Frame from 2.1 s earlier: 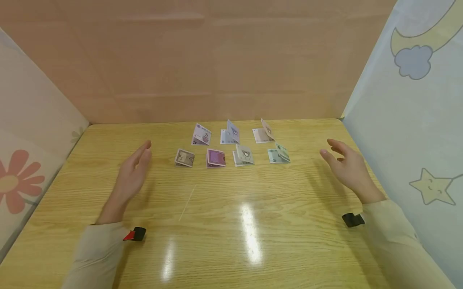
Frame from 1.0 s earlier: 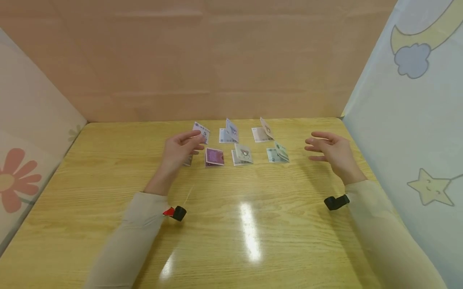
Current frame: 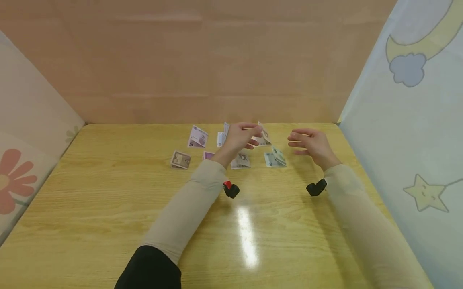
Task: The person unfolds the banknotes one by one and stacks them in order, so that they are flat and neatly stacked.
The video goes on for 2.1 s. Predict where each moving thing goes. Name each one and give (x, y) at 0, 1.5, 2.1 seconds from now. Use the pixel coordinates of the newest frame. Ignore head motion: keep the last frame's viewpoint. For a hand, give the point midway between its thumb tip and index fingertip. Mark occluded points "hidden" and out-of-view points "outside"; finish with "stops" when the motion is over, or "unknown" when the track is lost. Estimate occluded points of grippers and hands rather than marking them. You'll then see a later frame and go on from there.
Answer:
left hand: (265, 126) (266, 140) (261, 144)
right hand: (297, 132) (287, 128) (278, 128)

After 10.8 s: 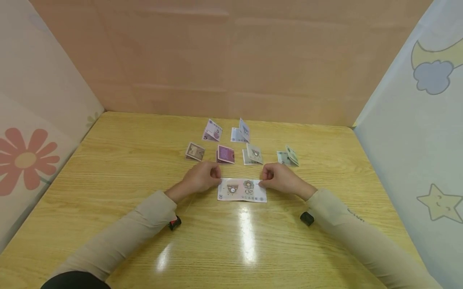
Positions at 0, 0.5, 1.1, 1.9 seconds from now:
left hand: (222, 183) (227, 176) (248, 149) (253, 125)
right hand: (266, 184) (266, 181) (267, 153) (263, 127)

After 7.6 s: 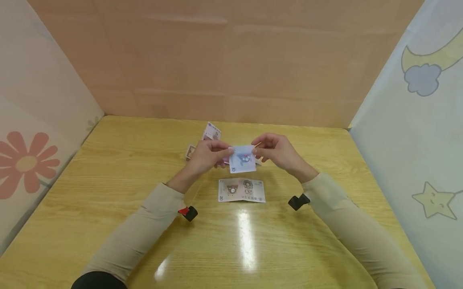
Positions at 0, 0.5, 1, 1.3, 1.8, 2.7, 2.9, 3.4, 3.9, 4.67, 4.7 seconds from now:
blue 10 play banknote: (243, 159) (238, 168) (234, 170) (237, 170) (244, 177) (241, 190) stops
left hand: (236, 152) (233, 157) (228, 160) (222, 161) (226, 170) (226, 184) stops
right hand: (257, 149) (253, 145) (244, 151) (254, 156) (263, 169) (262, 184) (261, 183) stops

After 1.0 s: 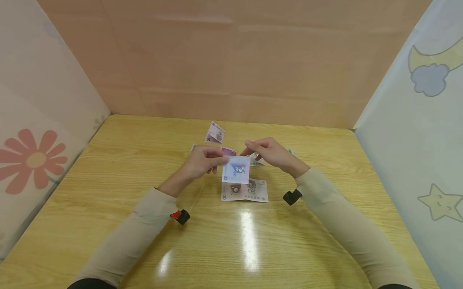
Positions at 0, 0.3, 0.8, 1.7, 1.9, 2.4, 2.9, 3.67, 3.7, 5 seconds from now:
blue 10 play banknote: (237, 169) (240, 169) (247, 177) (244, 190) stops
left hand: (231, 159) (226, 160) (229, 169) (229, 183) (228, 183) (228, 181) (228, 180) (228, 180) (228, 180) (236, 135)
right hand: (248, 150) (257, 156) (266, 168) (265, 183) (264, 183) (263, 181) (263, 181) (263, 180) (263, 180) (255, 136)

